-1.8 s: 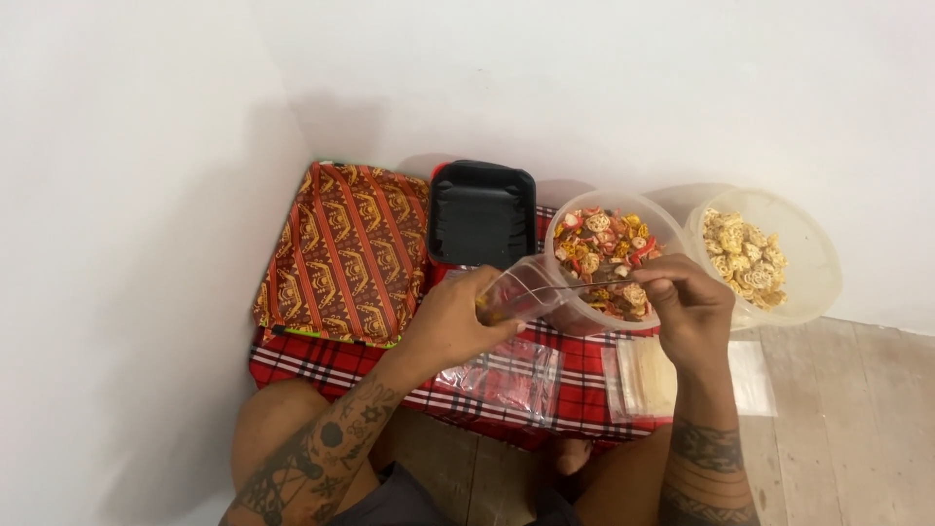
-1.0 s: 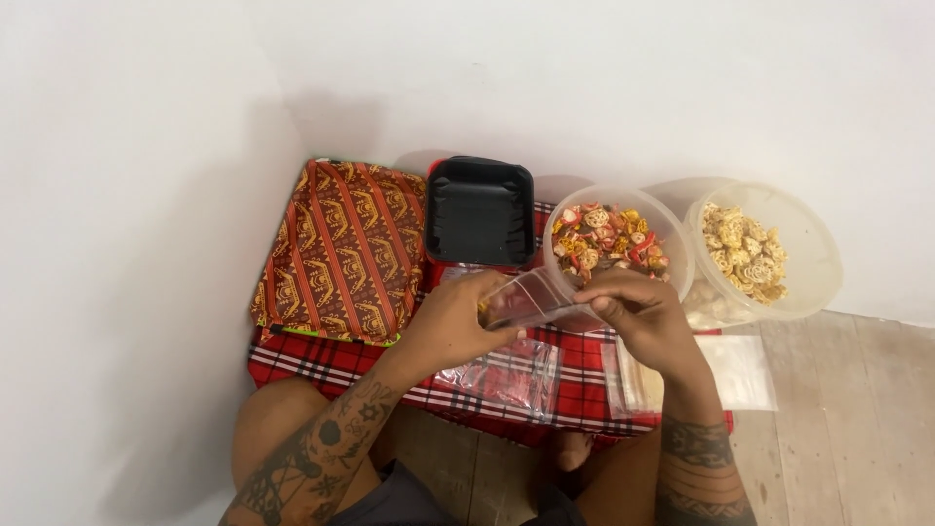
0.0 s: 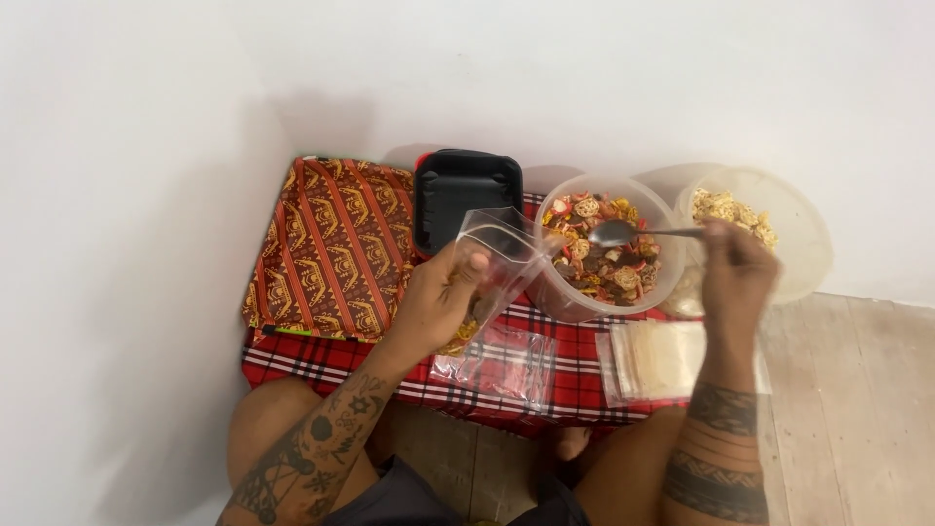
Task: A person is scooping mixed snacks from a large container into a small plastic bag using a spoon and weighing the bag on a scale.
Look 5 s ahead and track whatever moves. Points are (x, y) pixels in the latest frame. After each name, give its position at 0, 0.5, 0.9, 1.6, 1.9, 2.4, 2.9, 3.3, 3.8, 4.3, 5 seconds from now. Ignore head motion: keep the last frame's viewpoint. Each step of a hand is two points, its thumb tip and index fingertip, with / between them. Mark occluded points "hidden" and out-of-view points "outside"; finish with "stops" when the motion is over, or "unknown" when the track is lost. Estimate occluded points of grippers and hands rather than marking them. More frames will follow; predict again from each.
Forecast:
clear zip bag with mixed snacks: (489, 281) (491, 291) (491, 320) (495, 343) (495, 345) (503, 318) (507, 314) (506, 306) (505, 309) (509, 309) (518, 296)
metal spoon: (653, 232) (627, 251) (654, 243) (632, 254) (609, 261) (575, 262) (558, 278) (536, 291) (540, 285) (547, 277) (576, 279)
left hand: (477, 259)/(491, 272) (473, 245)/(496, 283) (485, 272)/(484, 308) (501, 281)/(504, 331) (503, 281)/(503, 326) (499, 280)/(512, 302) (496, 277)/(496, 315) (488, 271)/(492, 311) (494, 268)/(491, 312) (506, 276)/(525, 291) (522, 340)/(514, 290)
right hand: (711, 224)/(704, 223) (672, 234)/(658, 236) (708, 227)/(691, 224) (686, 226)/(670, 222) (663, 230)/(649, 228) (642, 245)/(627, 242) (623, 261)/(609, 260) (582, 281)/(567, 277) (585, 272)/(572, 272) (590, 253)/(571, 256) (662, 245)/(641, 245)

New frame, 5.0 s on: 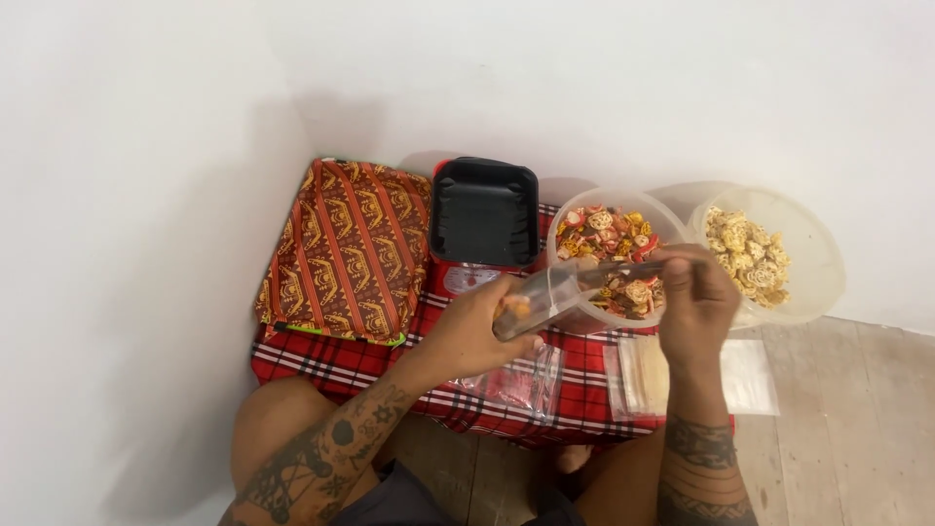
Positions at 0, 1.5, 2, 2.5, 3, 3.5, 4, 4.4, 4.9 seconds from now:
clear zip bag with mixed snacks: (532, 304) (533, 307) (534, 308) (531, 308) (527, 306) (527, 306) (528, 300) (530, 315) (528, 327)
metal spoon: (590, 289) (574, 297) (569, 294) (565, 297) (565, 297) (567, 297) (559, 295) stops
left hand: (534, 348)/(528, 298) (528, 345)/(524, 297) (526, 343)/(527, 297) (523, 344)/(524, 294) (526, 337)/(524, 295) (528, 340)/(527, 294) (532, 334)/(523, 294) (548, 345)/(534, 312) (547, 350)/(542, 330)
right hand: (678, 259)/(656, 259) (642, 279)/(626, 279) (630, 277)/(615, 278) (613, 283)/(602, 283) (628, 284)/(610, 284) (631, 286)/(616, 285) (609, 290)/(596, 284) (619, 281)/(600, 284) (626, 276)/(603, 283)

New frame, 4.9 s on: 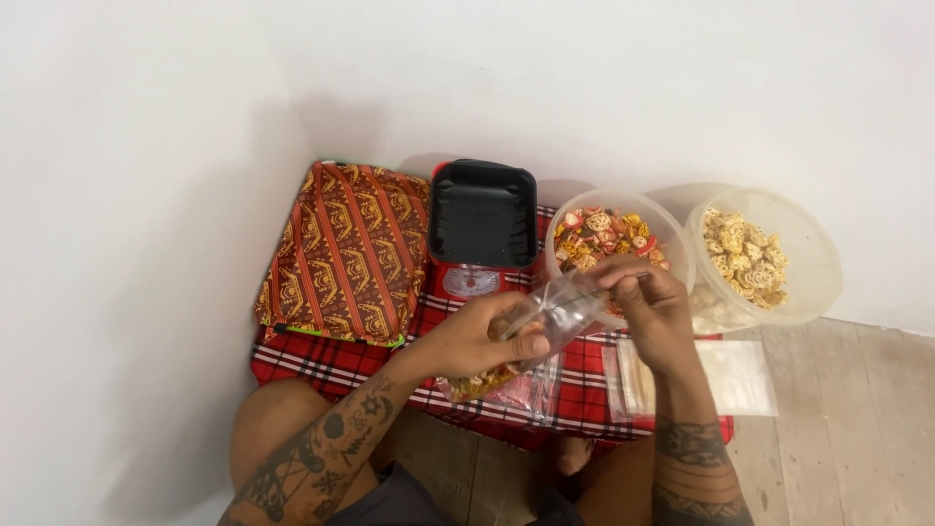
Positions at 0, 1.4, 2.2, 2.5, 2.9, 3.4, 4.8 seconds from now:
clear zip bag with mixed snacks: (526, 329) (524, 292) (531, 302) (531, 309) stops
metal spoon: (557, 302) (567, 280) (575, 283) (563, 293) (585, 296) (581, 304) (569, 305)
left hand: (545, 351)/(539, 332) (512, 321)/(499, 243) (540, 336)/(521, 268) (535, 342)/(522, 270) (532, 344)/(524, 274) (534, 352)/(527, 276) (528, 346)/(525, 276)
right hand: (623, 278)/(600, 285) (617, 257)/(601, 260) (637, 274)/(623, 274) (624, 281)/(607, 283) (656, 276)/(637, 282) (656, 279)/(634, 286) (634, 276)/(607, 285)

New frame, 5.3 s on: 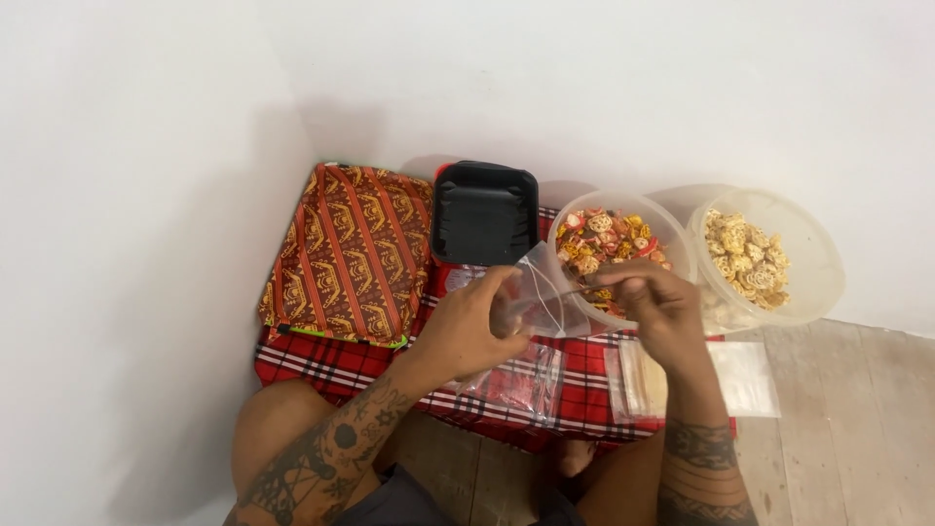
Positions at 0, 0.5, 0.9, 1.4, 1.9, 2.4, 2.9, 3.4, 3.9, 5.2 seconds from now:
clear zip bag with mixed snacks: (523, 301) (526, 304) (522, 301) (511, 292) (511, 288) (514, 291) (522, 293) (539, 208) (501, 186) (489, 198)
metal spoon: (562, 294) (562, 304) (548, 295) (658, 251) (641, 283) (651, 300) (661, 301) stops
left hand: (527, 341)/(517, 271) (528, 341)/(522, 277) (524, 339)/(515, 272) (518, 320)/(502, 263) (516, 320)/(500, 261) (524, 328)/(512, 265) (556, 321)/(531, 251) (547, 274)/(501, 198) (525, 224)/(471, 192) (484, 393)/(485, 349)
right hand: (631, 278)/(604, 282) (610, 286)/(589, 293) (597, 294)/(577, 292) (748, 250)/(728, 249) (674, 309)/(666, 293) (681, 327)/(684, 291) (528, 351)/(543, 299) (520, 270)/(563, 212) (496, 202)/(522, 178) (527, 395)/(522, 348)

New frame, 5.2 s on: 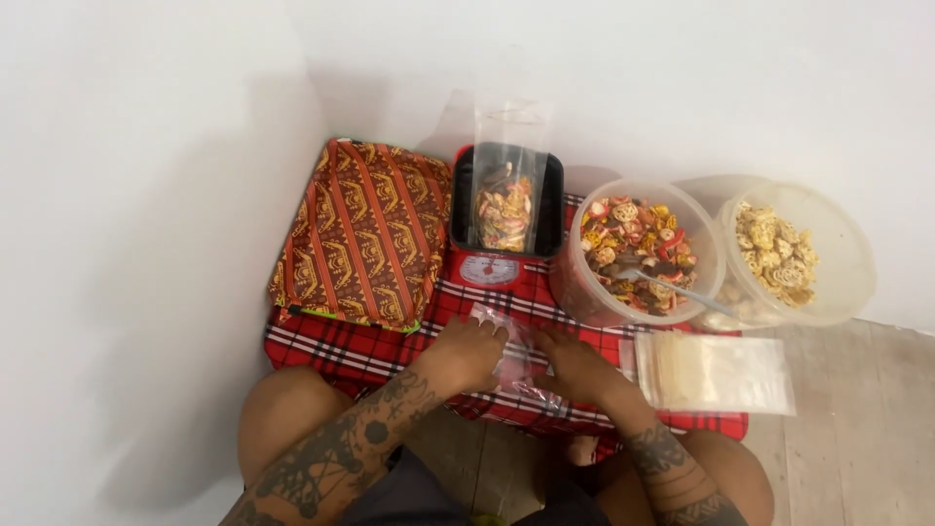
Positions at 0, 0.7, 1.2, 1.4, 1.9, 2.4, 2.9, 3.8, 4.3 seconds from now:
clear zip bag with mixed snacks: (507, 183) (507, 183) (507, 183) (507, 183) (507, 183) (520, 187) (515, 157) (506, 228) (512, 230)
metal spoon: (679, 291) (679, 291) (679, 291) (679, 291) (679, 291) (679, 291) (679, 291) (679, 291) (672, 273)
left hand: (493, 381)/(495, 336) (491, 394)/(484, 357) (489, 365)/(496, 343) (511, 322)/(508, 324) (513, 257)/(505, 255) (548, 220)/(489, 162) (552, 230)/(477, 158) (540, 247)/(532, 214) (565, 252)/(548, 224)
right hand: (535, 384)/(531, 337) (517, 372)/(515, 346) (545, 346)/(541, 344) (551, 344)/(550, 347) (542, 346)/(534, 339) (570, 196)/(588, 177) (545, 204)/(545, 175) (730, 289)/(734, 269) (684, 291)/(684, 278)

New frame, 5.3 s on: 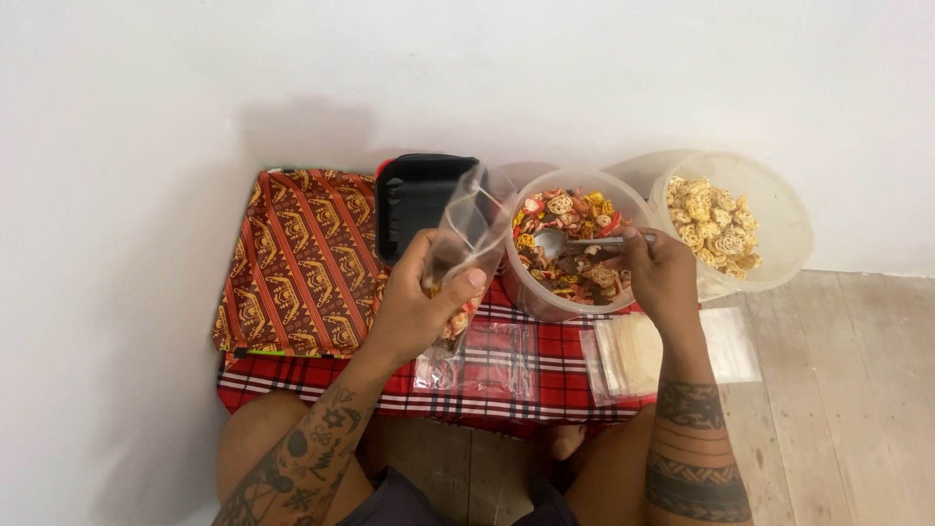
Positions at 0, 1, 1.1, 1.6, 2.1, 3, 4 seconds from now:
clear zip bag with mixed snacks: (465, 256) (492, 293) (492, 294) (496, 293) (500, 299) (495, 305) (498, 324)
metal spoon: (595, 241) (625, 248) (611, 252) (541, 268) (546, 269) (506, 304) (521, 298)
left hand: (486, 281)/(470, 251) (491, 320)/(466, 286) (491, 322)/(466, 283) (493, 330)/(474, 275) (497, 339)/(485, 277) (486, 332)/(479, 270) (497, 362)/(492, 311)
right hand: (628, 232)/(611, 237) (684, 231)/(668, 217) (673, 235)/(656, 221) (593, 254)/(581, 250) (618, 252)/(600, 254) (543, 285)/(539, 283) (559, 274)/(557, 266)

